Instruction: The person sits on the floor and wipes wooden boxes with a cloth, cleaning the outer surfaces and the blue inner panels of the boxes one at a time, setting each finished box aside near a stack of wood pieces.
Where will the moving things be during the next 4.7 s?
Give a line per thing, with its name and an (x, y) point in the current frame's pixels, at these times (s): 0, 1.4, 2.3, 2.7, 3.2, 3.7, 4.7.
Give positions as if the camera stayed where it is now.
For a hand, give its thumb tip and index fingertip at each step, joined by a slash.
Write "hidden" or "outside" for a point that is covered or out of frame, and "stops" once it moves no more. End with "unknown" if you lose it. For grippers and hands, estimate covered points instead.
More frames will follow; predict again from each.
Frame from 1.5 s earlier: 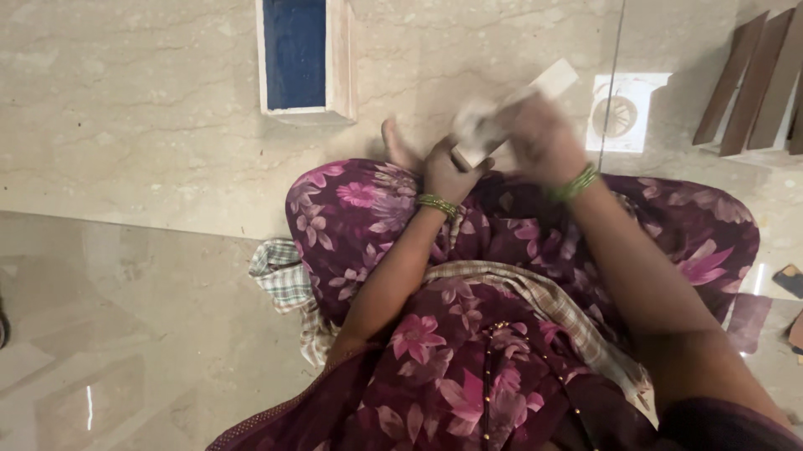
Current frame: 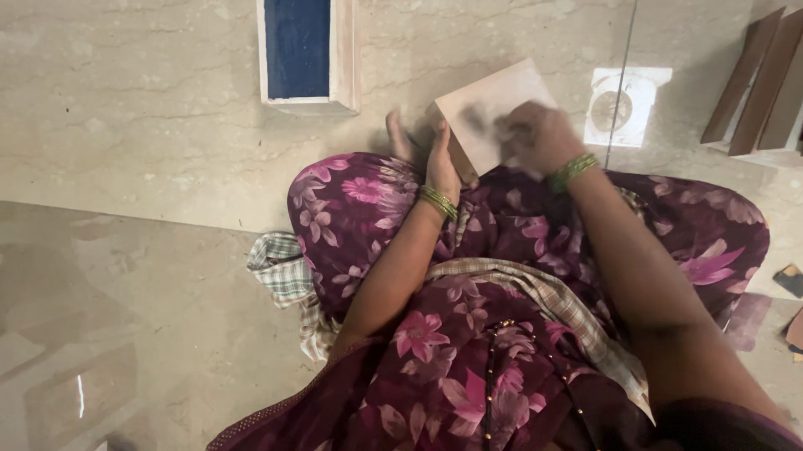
shallow pale wooden box: (497, 115) (491, 117) (494, 99) (525, 123) (514, 110) stops
white wiping cloth: (492, 125) (510, 102) (504, 140) (516, 116) (509, 100) (514, 96) (596, 109)
left hand: (443, 123)/(468, 119) (432, 122)/(452, 115) (479, 128)/(448, 100) (523, 152)/(490, 91) (521, 144)/(505, 106) (513, 123)/(498, 97) (508, 150)/(497, 108)
right hand: (518, 138)/(507, 127) (507, 145)/(499, 135) (506, 143)/(500, 129) (523, 121)/(522, 102) (507, 100)/(519, 49) (515, 125)/(511, 73) (596, 133)/(588, 115)

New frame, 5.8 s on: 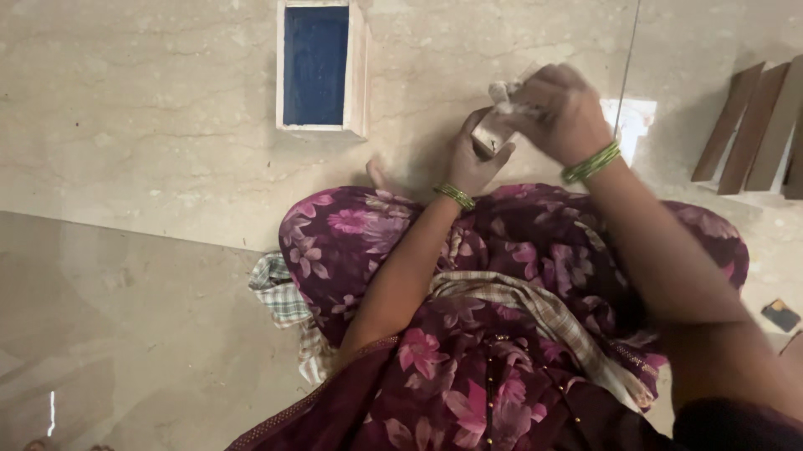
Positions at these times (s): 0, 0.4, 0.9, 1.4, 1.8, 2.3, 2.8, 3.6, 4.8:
shallow pale wooden box: (504, 123) (505, 120) (522, 131) (519, 129) (530, 120) (531, 117) (527, 116) (508, 121) (507, 133)
white wiping cloth: (509, 100) (528, 88) (539, 87) (526, 102) (495, 137) (491, 136) (607, 54) (478, 129) (532, 100)
left hand: (515, 148)/(497, 111) (511, 149)/(494, 115) (518, 161)/(506, 122) (515, 162)/(504, 121) (517, 164)/(506, 128) (517, 164)/(507, 128) (533, 156)/(492, 79) (490, 159)/(456, 127) (494, 165)/(467, 140)
right hand: (497, 116)/(510, 104) (525, 82)/(538, 92) (531, 99)/(540, 95) (527, 107)/(534, 102) (503, 134)/(508, 135) (508, 135)/(507, 136) (606, 55)/(619, 57) (490, 123)/(493, 114) (519, 103)/(533, 103)

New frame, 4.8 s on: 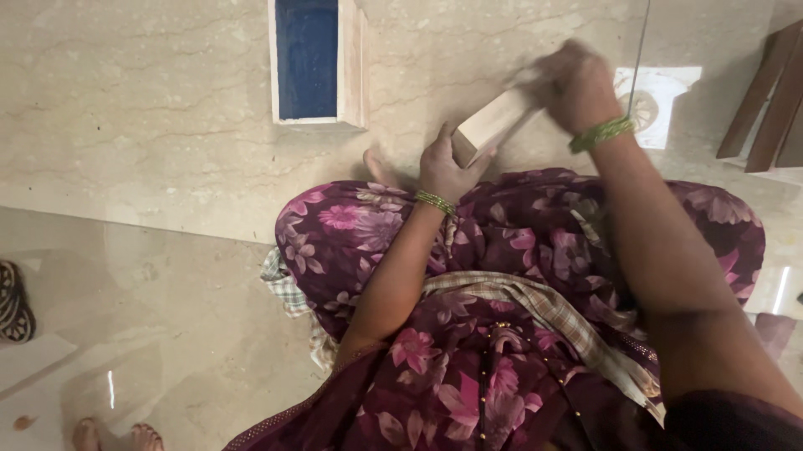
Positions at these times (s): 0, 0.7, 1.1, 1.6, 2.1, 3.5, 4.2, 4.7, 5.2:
shallow pale wooden box: (508, 115) (513, 110) (506, 113) (510, 105) (495, 102) (511, 90) (517, 110) (514, 110) (512, 104)
white wiping cloth: (534, 78) (579, 55) (529, 81) (490, 102) (475, 102) (587, 26) (486, 111) (545, 72) (572, 51)
left hand: (495, 150)/(467, 124) (493, 148)/(462, 123) (492, 148)/(462, 123) (494, 148)/(458, 120) (485, 139)/(441, 115) (492, 143)/(456, 129) (478, 154)/(458, 113) (492, 167)/(480, 135) (492, 151)/(456, 122)
right hand: (521, 83)/(536, 81) (562, 57)/(576, 59) (523, 82)/(534, 74) (495, 109)/(508, 93) (499, 108)/(495, 92) (595, 28)/(597, 27) (495, 105)/(493, 93) (544, 62)/(556, 60) (562, 46)/(564, 57)

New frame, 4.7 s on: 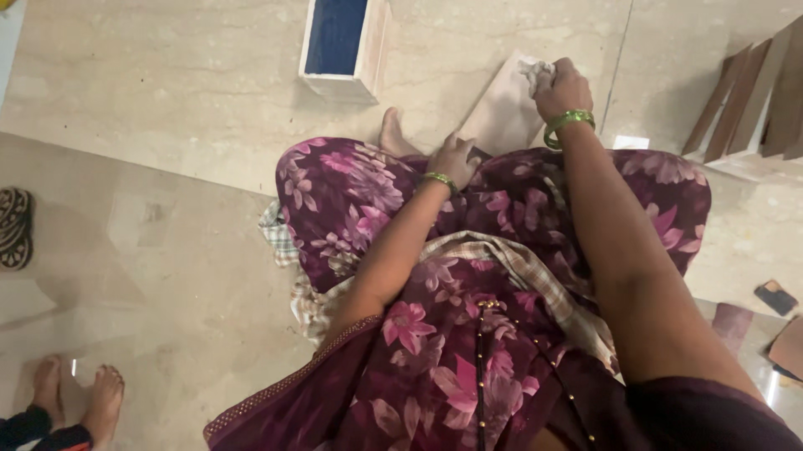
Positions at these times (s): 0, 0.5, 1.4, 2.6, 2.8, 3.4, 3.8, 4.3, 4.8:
shallow pale wooden box: (509, 108) (508, 104) (485, 93) (496, 103) (493, 108) (495, 118) (481, 116) (495, 129) (538, 119)
white wiping cloth: (538, 76) (563, 65) (540, 85) (544, 94) (536, 99) (540, 125) (533, 122) (552, 116) (483, 143)
left hand: (485, 157)/(478, 130) (487, 142)/(459, 117) (497, 146)/(486, 139) (359, 189)/(341, 198) (372, 233)/(357, 237) (462, 168)/(450, 140) (489, 161)/(478, 132) (481, 156)/(438, 111) (511, 159)/(494, 137)
right hand: (537, 66)/(549, 68) (554, 58)/(557, 70) (543, 76)/(549, 76) (549, 89)/(557, 90) (546, 98)/(545, 82) (510, 135)/(543, 119) (512, 127)/(517, 113) (555, 129)/(536, 121) (494, 151)/(489, 145)

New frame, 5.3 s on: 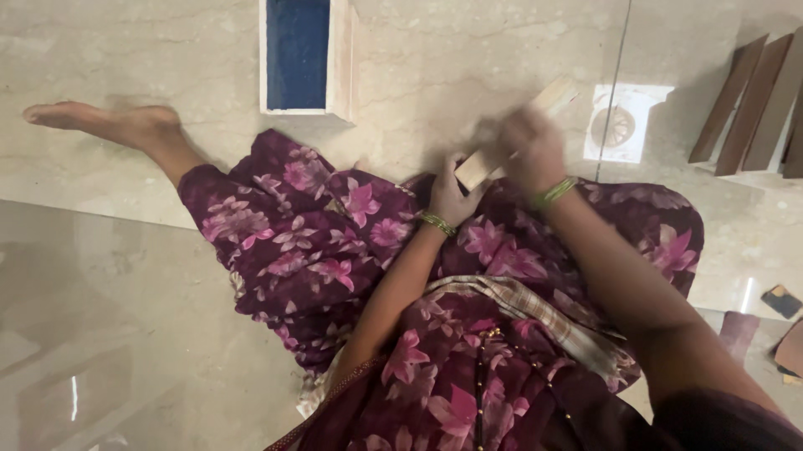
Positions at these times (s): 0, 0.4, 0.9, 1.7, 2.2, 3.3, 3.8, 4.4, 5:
shallow pale wooden box: (512, 135) (510, 144) (508, 142) (551, 114) (548, 121) (543, 101) (555, 90) (559, 84) (565, 85)
white wiping cloth: (492, 133) (538, 96) (527, 109) (526, 123) (574, 94) (639, 55) (620, 53) (550, 99) (536, 94)
left hand: (491, 180)/(464, 156) (490, 183)/(464, 157) (491, 182)/(466, 155) (515, 159)/(492, 133) (513, 162)/(491, 136) (500, 144)/(481, 107) (543, 123)/(530, 76) (542, 128)/(520, 100) (541, 128)/(514, 98)
right hand: (487, 141)/(491, 127) (530, 109)/(526, 93) (523, 115)/(522, 105) (532, 132)/(526, 121) (569, 100)/(567, 85) (648, 47)/(649, 41) (625, 57)/(634, 47) (569, 98)/(557, 93) (551, 106)/(537, 96)

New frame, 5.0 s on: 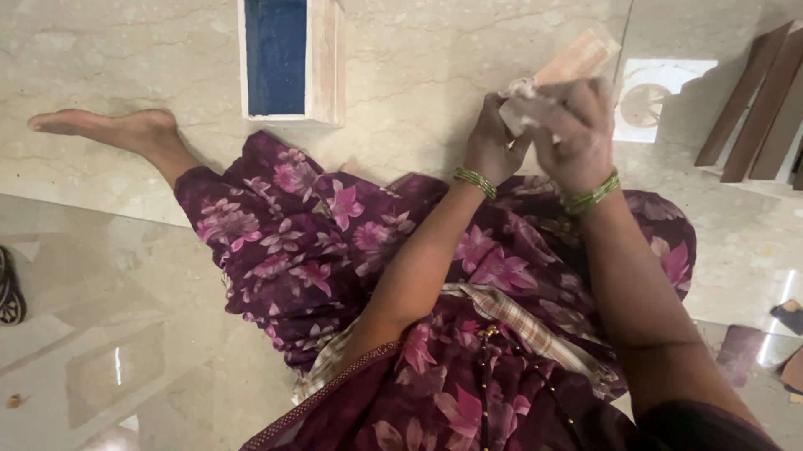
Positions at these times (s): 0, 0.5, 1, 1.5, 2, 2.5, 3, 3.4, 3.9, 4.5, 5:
shallow pale wooden box: (560, 80) (562, 81) (562, 79) (560, 78) (561, 74) (565, 69) (489, 122) (492, 113) (487, 116) (524, 123) (527, 113)
white wiping cloth: (522, 95) (523, 99) (516, 108) (514, 103) (632, 73) (623, 62) (540, 99) (538, 87) (524, 76) (614, 90) (497, 134)
left hand: (534, 127)/(506, 95) (536, 130)/(509, 99) (534, 133)/(513, 98) (537, 127)/(515, 96) (539, 120)/(514, 88) (558, 104)/(552, 39) (498, 142)/(476, 93) (493, 130)/(460, 92) (483, 132)/(446, 98) (490, 171)/(463, 148) (512, 165)/(479, 121)
right hand: (539, 107)/(522, 97) (543, 105)/(523, 97) (540, 114)/(529, 110) (542, 115)/(523, 109) (652, 53)/(651, 43) (642, 46)/(637, 40) (539, 108)/(535, 79) (548, 100)/(527, 71) (548, 102)/(523, 81) (605, 92)/(601, 73) (512, 154)/(493, 142)

